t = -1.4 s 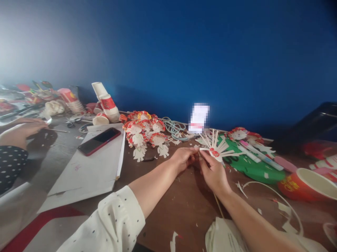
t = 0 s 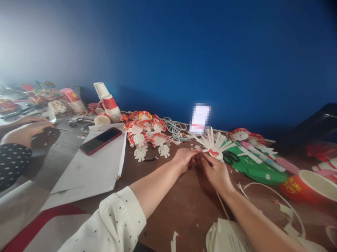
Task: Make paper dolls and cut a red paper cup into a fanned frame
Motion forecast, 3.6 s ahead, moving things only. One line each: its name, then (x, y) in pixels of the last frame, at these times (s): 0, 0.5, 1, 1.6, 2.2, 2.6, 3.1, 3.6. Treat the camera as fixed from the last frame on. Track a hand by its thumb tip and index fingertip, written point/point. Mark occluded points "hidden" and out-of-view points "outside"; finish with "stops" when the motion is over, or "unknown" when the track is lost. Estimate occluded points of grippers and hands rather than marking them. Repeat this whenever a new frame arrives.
red and white paper cup cut into a fan: (215, 152) (216, 149) (216, 150) (216, 148) (214, 147) (214, 146) (207, 143) (212, 145)
right hand: (202, 157)/(198, 152) (202, 156)/(200, 151) (201, 157)/(198, 151) (201, 157)/(197, 152) (201, 157)/(200, 152) (201, 156)/(198, 155) (200, 159)/(196, 161) (200, 157)/(197, 159)

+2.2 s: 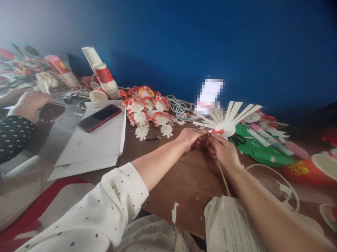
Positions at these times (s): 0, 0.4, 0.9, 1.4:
red and white paper cup cut into a fan: (223, 127) (223, 126) (214, 124) (220, 125)
right hand: (207, 137)/(205, 133) (207, 137)/(203, 136) (206, 139)/(201, 142) (205, 138)/(201, 140)

